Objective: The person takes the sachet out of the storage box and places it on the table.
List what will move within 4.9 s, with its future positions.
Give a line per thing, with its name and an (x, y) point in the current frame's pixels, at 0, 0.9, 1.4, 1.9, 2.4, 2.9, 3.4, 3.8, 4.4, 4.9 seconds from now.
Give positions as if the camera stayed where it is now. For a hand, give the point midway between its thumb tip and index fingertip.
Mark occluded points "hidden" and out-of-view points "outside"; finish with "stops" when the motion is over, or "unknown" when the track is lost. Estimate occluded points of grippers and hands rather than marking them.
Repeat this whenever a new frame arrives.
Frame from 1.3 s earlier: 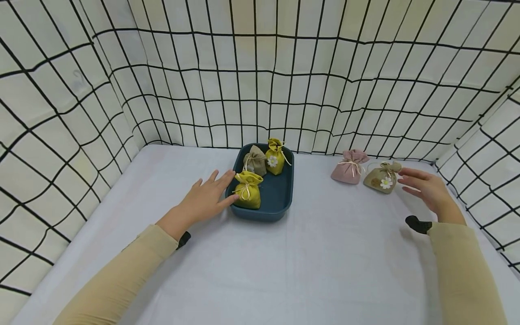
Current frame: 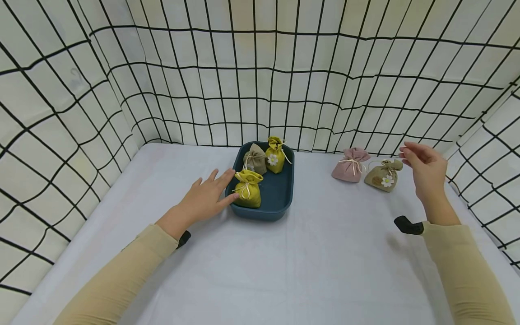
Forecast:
right hand: (390, 146) (317, 164) (283, 175) (263, 183) (254, 181) (248, 180) (244, 183) (239, 186) stops

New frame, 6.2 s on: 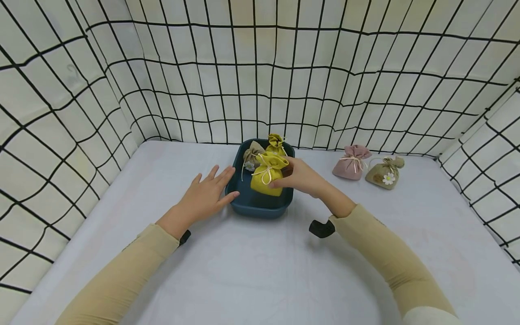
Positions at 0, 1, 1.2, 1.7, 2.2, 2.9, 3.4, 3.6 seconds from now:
plain yellow sachet with white bow: (269, 175) (282, 177) (285, 178) (294, 177) (311, 177) (332, 175) (349, 171) (354, 170)
right hand: (260, 175) (273, 175) (276, 175) (287, 175) (303, 176) (324, 174) (340, 172) (346, 171)

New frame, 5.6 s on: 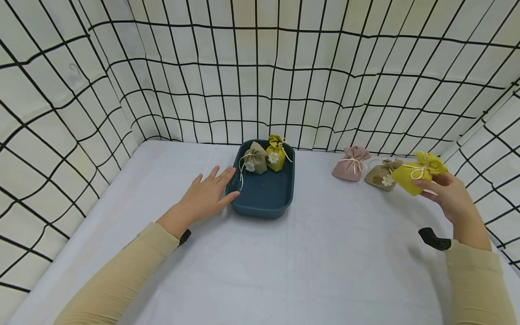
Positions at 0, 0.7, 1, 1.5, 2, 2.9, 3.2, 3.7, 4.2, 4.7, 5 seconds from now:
plain yellow sachet with white bow: (416, 175) (429, 178) (428, 182) (423, 184) (418, 187) stops
right hand: (404, 172) (418, 175) (416, 178) (416, 181) (414, 184) (415, 183) (421, 180) (435, 170) (443, 161) (408, 150) (381, 148)

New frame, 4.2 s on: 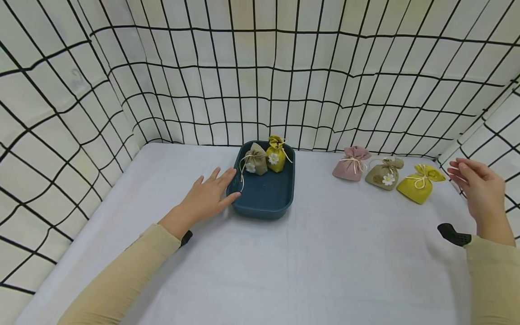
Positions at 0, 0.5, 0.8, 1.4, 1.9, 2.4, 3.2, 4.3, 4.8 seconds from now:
right hand: (443, 159) (407, 149) (380, 147) (327, 149) (294, 146) (276, 145) (265, 149) (260, 154) (260, 153)

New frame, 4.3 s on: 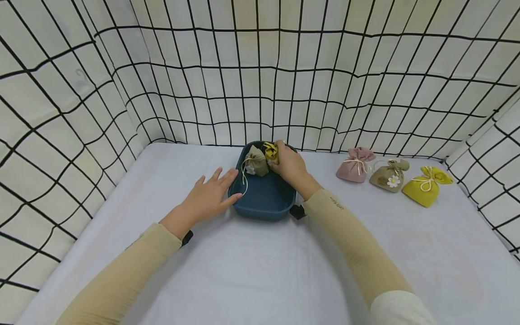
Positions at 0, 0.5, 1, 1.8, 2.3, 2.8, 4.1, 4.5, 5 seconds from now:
yellow sachet with white flower: (272, 154) (273, 155) (275, 153) (277, 155) (279, 161) (282, 170) (321, 179) (337, 178) (349, 180)
right hand: (262, 154) (263, 154) (266, 150) (267, 150) (271, 156) (275, 166) (318, 175) (333, 174) (344, 177)

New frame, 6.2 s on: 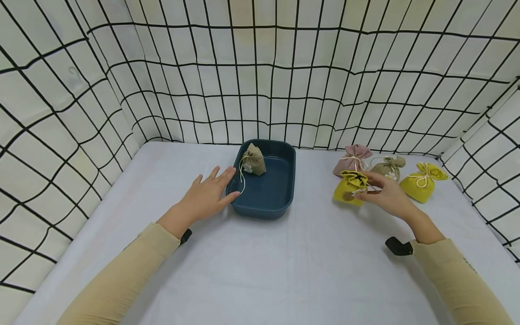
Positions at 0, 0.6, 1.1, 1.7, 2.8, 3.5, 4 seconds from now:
right hand: (346, 183) (347, 184) (347, 185) (348, 186) (358, 176) (360, 164) (340, 160)

